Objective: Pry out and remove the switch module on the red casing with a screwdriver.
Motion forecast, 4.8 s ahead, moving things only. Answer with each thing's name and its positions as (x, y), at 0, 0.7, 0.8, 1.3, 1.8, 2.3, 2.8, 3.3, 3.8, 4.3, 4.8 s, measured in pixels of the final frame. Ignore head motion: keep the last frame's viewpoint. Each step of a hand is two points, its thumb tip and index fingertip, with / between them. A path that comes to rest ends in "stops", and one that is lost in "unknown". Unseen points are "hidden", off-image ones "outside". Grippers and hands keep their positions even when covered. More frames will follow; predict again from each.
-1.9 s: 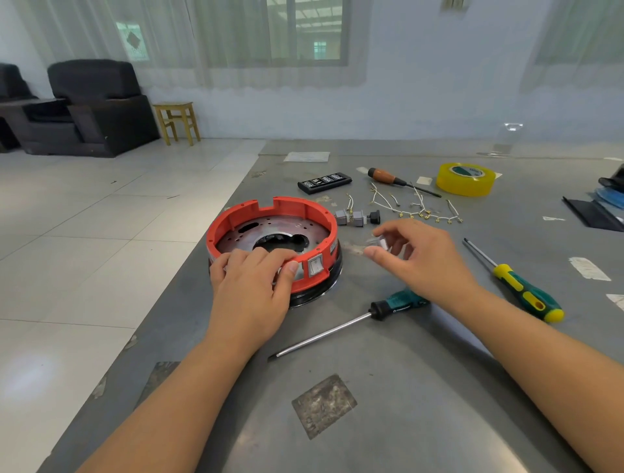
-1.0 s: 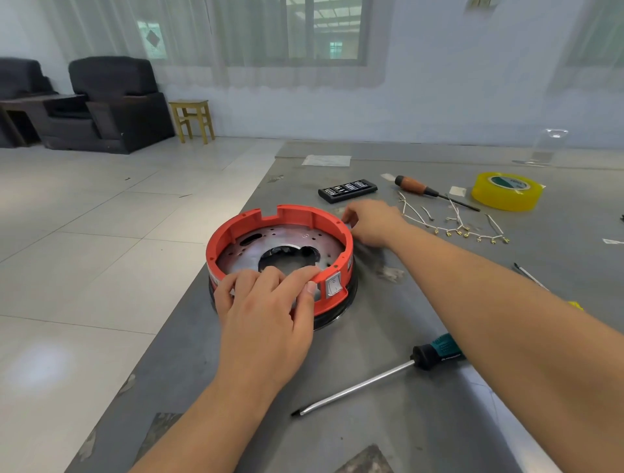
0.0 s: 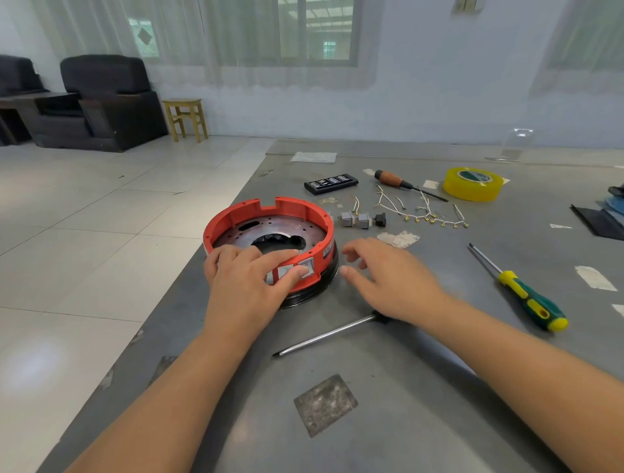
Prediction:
round red and black device casing: (270, 250) (268, 252) (269, 252) (269, 252) (268, 255) (272, 259) (287, 265) (286, 264) (282, 263) stops
teal and black screwdriver: (359, 321) (365, 320) (366, 316) (371, 286) (378, 272) (379, 268) (377, 261) (382, 264) (382, 274) (380, 273) (375, 259)
small gray switch module: (305, 268) (305, 268) (305, 268) (305, 268) (305, 268) (287, 282) (296, 291) stops
left hand: (306, 262)/(295, 253) (289, 267)/(295, 257) (289, 265)/(293, 256) (284, 264)/(290, 261) (282, 268)/(287, 263) (290, 273)/(293, 265) (300, 284)/(302, 266) (295, 274)/(302, 265) (299, 277)/(304, 267) (298, 281)/(303, 273) (299, 279)/(309, 274)
right hand: (341, 267)/(343, 256) (355, 337)/(371, 302) (358, 326)/(377, 299) (374, 287)/(393, 283) (376, 274)/(406, 272) (368, 270)/(399, 272) (362, 267)/(392, 261) (367, 268)/(396, 266) (371, 275)/(405, 279) (363, 280)/(394, 275) (383, 245)/(394, 256)

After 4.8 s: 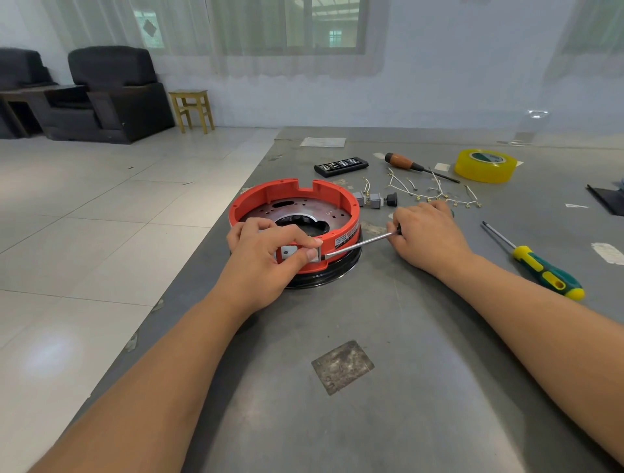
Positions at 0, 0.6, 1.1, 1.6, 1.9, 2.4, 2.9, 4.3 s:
teal and black screwdriver: (386, 235) (386, 233) (396, 241) (389, 222) (386, 219) (390, 246) (382, 227) (383, 270)
right hand: (394, 221)/(405, 232) (395, 217)/(407, 230) (392, 225)/(416, 242) (379, 201)/(406, 210) (384, 206)/(401, 204) (384, 232)/(411, 247) (384, 220)/(397, 217) (391, 271)/(389, 265)

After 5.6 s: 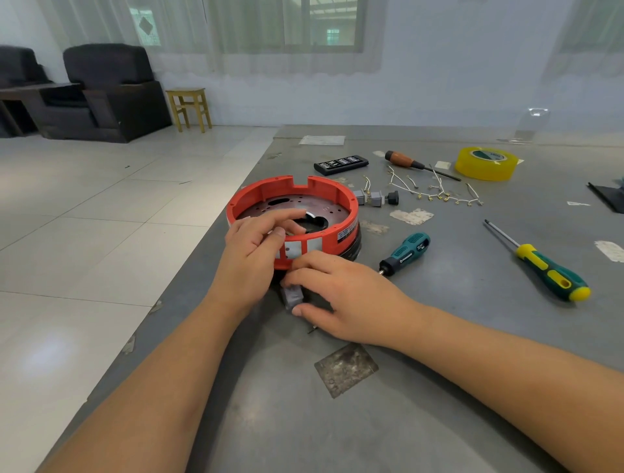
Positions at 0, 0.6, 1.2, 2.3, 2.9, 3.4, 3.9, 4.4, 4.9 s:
round red and black device casing: (293, 228) (294, 224) (294, 224) (277, 224) stops
teal and black screwdriver: (384, 270) (384, 270) (384, 270) (384, 270) (384, 270) (384, 270) (382, 268) (438, 246) (508, 244)
small gray switch module: (292, 296) (341, 246) (333, 245) (392, 194) (346, 186) stops
left hand: (276, 226)/(305, 208) (332, 259)/(340, 220) (348, 263)/(338, 217) (310, 244)/(309, 228) (305, 239)/(306, 228) (305, 241)/(303, 229) (303, 244)/(298, 231) (302, 248)/(297, 231) (302, 251)/(299, 237)
right hand: (294, 304)/(283, 278) (351, 231)/(342, 222) (336, 247)/(335, 233) (394, 189)/(397, 190) (345, 187)/(350, 181) (352, 184)/(353, 187) (393, 274)/(373, 263) (420, 253)/(423, 249) (453, 245)/(464, 253)

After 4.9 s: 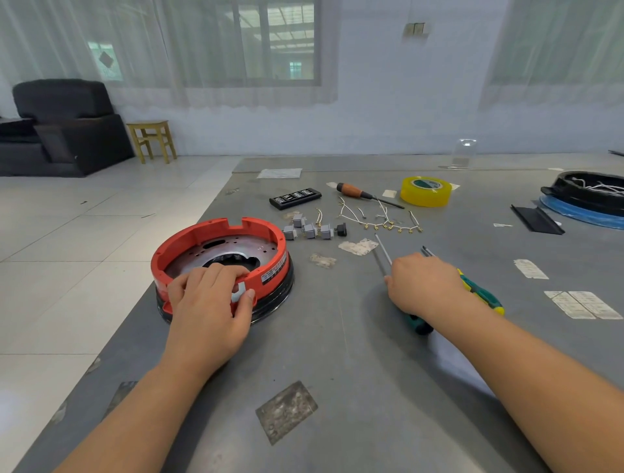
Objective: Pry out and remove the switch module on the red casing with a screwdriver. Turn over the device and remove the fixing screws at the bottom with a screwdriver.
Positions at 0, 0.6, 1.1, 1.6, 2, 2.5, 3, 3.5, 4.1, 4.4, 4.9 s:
round red and black device casing: (222, 268) (231, 271) (258, 231) (272, 238) (278, 237) (285, 257) (280, 289) (288, 286) (293, 284) (282, 284) (282, 284)
teal and black screwdriver: (402, 288) (370, 275) (370, 275) (370, 275) (370, 275) (370, 275) (370, 275) (370, 275) (370, 275) hidden hidden
green and yellow screwdriver: (468, 283) (468, 283) (468, 283) (468, 283) (468, 283) (468, 283) (468, 283) (435, 259) (375, 232) (326, 259) (298, 237)
left hand: (246, 294)/(243, 279) (258, 292)/(251, 286) (215, 253)/(222, 248) (195, 261)/(223, 248) (221, 260)/(233, 257) (210, 256)/(227, 269) (216, 297)/(225, 289) (212, 263)/(211, 249) (258, 275)/(250, 244) (262, 283)/(268, 289) (239, 268)/(255, 285)
right hand: (391, 274)/(402, 280) (371, 267)/(394, 266) (299, 287)/(303, 264) (324, 267)/(320, 261) (332, 259)/(331, 246) (351, 248)/(337, 250) (345, 257)/(361, 288) (443, 274)/(437, 266) (362, 241)/(336, 223) (327, 271)/(294, 262) (300, 229)/(346, 195)

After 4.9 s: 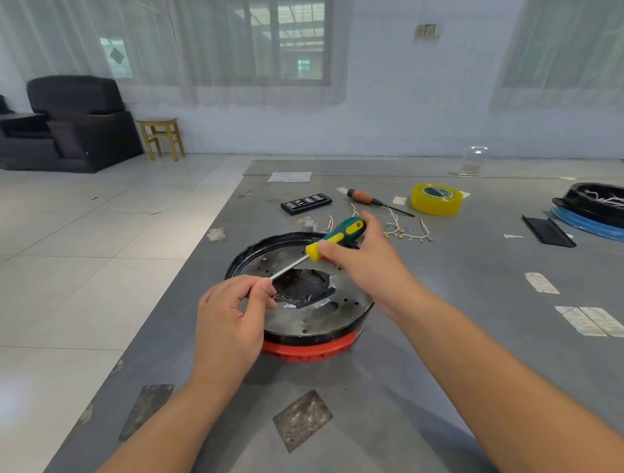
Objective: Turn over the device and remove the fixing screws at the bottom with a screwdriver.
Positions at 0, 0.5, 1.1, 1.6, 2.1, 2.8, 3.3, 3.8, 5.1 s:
round red and black device casing: (299, 295) (300, 292) (320, 290) (321, 291) (315, 269) (303, 260) (302, 262) (300, 264) (300, 277)
green and yellow screwdriver: (317, 251) (326, 248) (332, 260) (329, 263) (331, 251) (322, 250) (319, 244) (306, 239) (276, 237)
left hand: (259, 279)/(273, 295) (273, 346)/(272, 299) (296, 352)/(293, 301) (277, 282)/(252, 262) (275, 311)/(269, 278) (280, 307)/(251, 265) (278, 302)/(254, 272) (271, 301)/(268, 282) (264, 289)/(293, 280)
right hand: (317, 241)/(361, 207) (323, 242)/(364, 201) (327, 251)/(356, 213) (323, 252)/(351, 210) (328, 240)/(351, 197) (317, 236)/(344, 190) (314, 231)/(343, 181) (300, 232)/(325, 165) (259, 216)/(262, 174)

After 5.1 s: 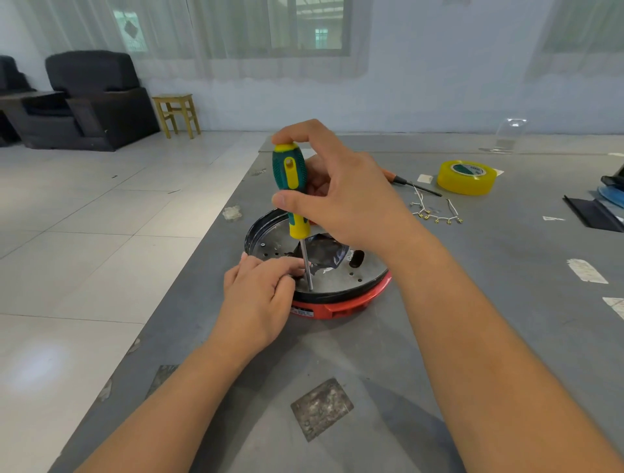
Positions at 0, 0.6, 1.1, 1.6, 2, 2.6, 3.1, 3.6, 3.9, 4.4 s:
green and yellow screwdriver: (297, 216) (318, 221) (307, 217) (320, 221) (316, 221) (305, 224) (319, 220) (317, 218) (313, 223) (305, 220)
left hand: (280, 271)/(312, 262) (285, 270)/(308, 287) (320, 306)/(308, 287) (320, 308)/(311, 292) (319, 310)/(313, 291) (319, 308)/(313, 290) (320, 310)/(313, 288) (319, 308)/(313, 288) (319, 308)/(313, 290) (315, 265)/(326, 245)
right hand: (276, 193)/(279, 144) (286, 176)/(311, 155) (290, 186)/(290, 151) (306, 182)/(292, 140) (290, 176)/(292, 127) (263, 185)/(285, 165) (311, 193)/(294, 151) (305, 189)/(297, 137) (281, 174)/(296, 157) (286, 191)/(274, 135)

